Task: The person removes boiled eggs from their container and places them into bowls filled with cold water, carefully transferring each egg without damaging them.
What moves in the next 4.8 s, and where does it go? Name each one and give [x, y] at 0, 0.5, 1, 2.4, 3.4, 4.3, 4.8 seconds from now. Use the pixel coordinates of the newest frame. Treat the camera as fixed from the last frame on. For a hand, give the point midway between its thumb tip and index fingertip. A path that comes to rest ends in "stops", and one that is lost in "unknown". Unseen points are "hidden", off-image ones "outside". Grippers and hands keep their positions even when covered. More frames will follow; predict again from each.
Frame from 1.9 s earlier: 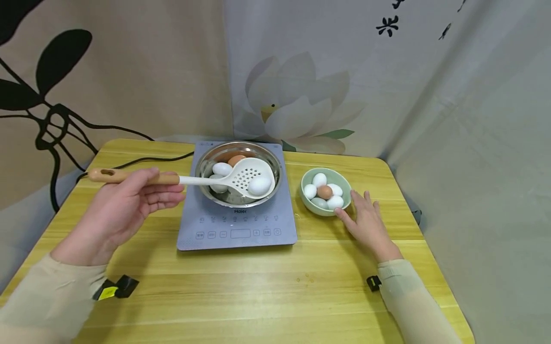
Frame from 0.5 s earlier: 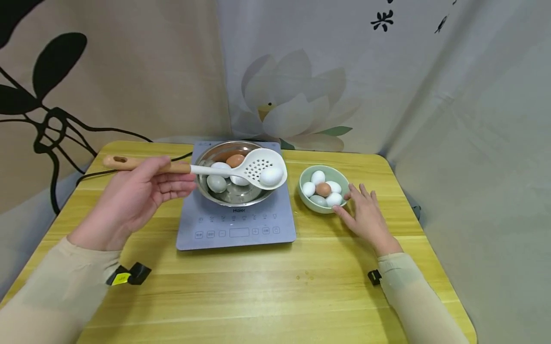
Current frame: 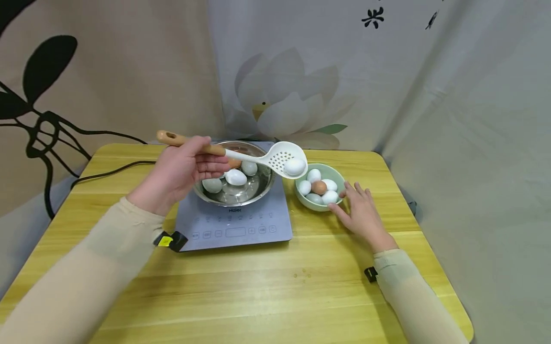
white slotted spoon with wooden handle: [238, 156] [269, 159] [278, 157] [264, 149] [170, 171] [152, 184] [150, 180]
white egg: [294, 166] [308, 176] [308, 179] [307, 189] stops
left hand: [214, 145] [250, 147] [261, 156] [248, 145] [146, 164] [126, 181] [127, 180]

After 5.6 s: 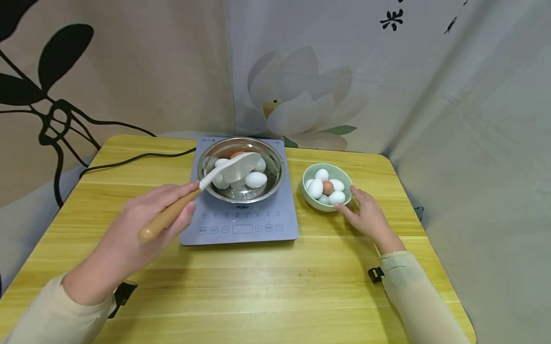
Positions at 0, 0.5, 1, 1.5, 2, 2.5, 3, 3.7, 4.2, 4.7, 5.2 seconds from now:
white slotted spoon with wooden handle: [206, 182] [210, 181] [197, 179] [190, 181] [209, 163] [265, 150] [283, 145] [233, 142] [194, 166] [206, 172] [200, 168]
white egg: [256, 180] [259, 188] [265, 183] [264, 177] [274, 160] [319, 161] [321, 169] [317, 173] stops
gray-green egg: [221, 182] [221, 182] [221, 182] [221, 182] [221, 182] [221, 182] [221, 182] [221, 182] [221, 182] [225, 185] [244, 191]
left hand: [194, 197] [197, 191] [177, 174] [167, 174] [187, 156] [244, 139] [269, 141] [217, 150] [176, 178] [188, 187] [183, 171]

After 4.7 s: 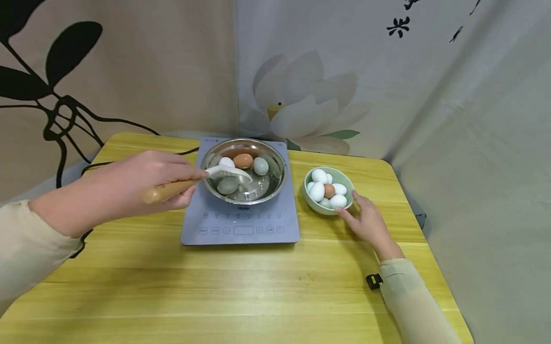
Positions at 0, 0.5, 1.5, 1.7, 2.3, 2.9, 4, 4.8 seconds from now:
white slotted spoon with wooden handle: [209, 172] [204, 168] [187, 170] [185, 172] [183, 167] [230, 154] [314, 149] [211, 140]
gray-green egg: [227, 185] [247, 192] [251, 189] [254, 187] [253, 177] [293, 170] [342, 188] [342, 188]
left hand: [191, 186] [187, 171] [164, 159] [162, 161] [158, 158] [206, 145] [298, 138] [194, 134]

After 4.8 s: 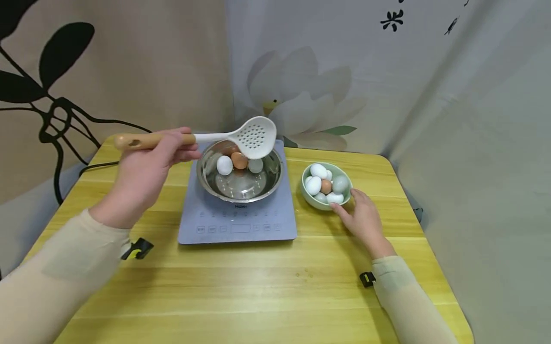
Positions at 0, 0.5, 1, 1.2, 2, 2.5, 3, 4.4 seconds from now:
white slotted spoon with wooden handle: [206, 138] [204, 144] [230, 152] [228, 159] [196, 169] [181, 170] [184, 162] [287, 144]
gray-green egg: [256, 165] [256, 165] [260, 169] [260, 180] [254, 190] [253, 187] [258, 175] [328, 169]
left hand: [188, 132] [187, 150] [215, 160] [212, 164] [177, 160] [159, 159] [159, 153] [268, 133]

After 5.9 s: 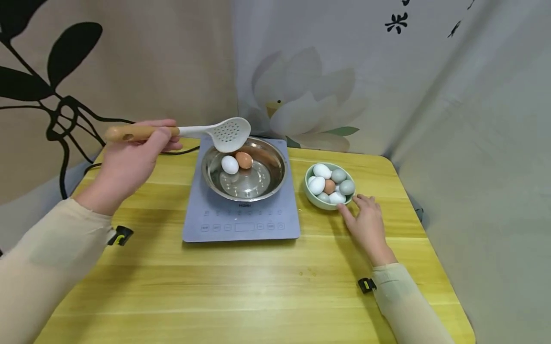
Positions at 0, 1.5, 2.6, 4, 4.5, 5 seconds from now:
white slotted spoon with wooden handle: [189, 130] [190, 166] [256, 147] [288, 136] [183, 140] [195, 152]
brown egg: [244, 161] [249, 191] [305, 167] [334, 194] stops
left hand: [171, 129] [169, 153] [232, 135] [272, 130] [165, 135] [180, 156]

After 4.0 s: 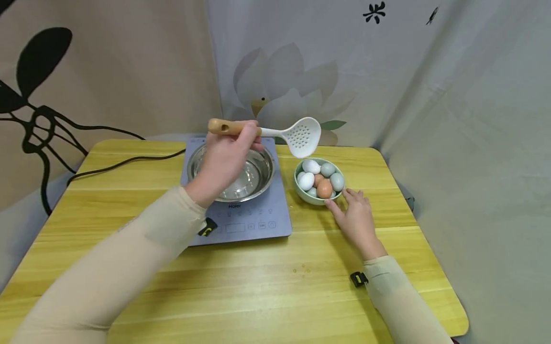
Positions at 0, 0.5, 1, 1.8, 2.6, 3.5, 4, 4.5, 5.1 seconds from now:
white slotted spoon with wooden handle: [270, 133] [163, 143] [176, 155] [188, 171] [175, 169] [273, 143] [292, 134] [223, 131] [92, 196]
white egg: [217, 166] [217, 166] [217, 166] [243, 190] [247, 176] [322, 161] [323, 172] stops
left hand: [254, 127] [143, 139] [160, 160] [167, 165] [150, 159] [251, 132] [277, 128] [200, 124] [61, 211]

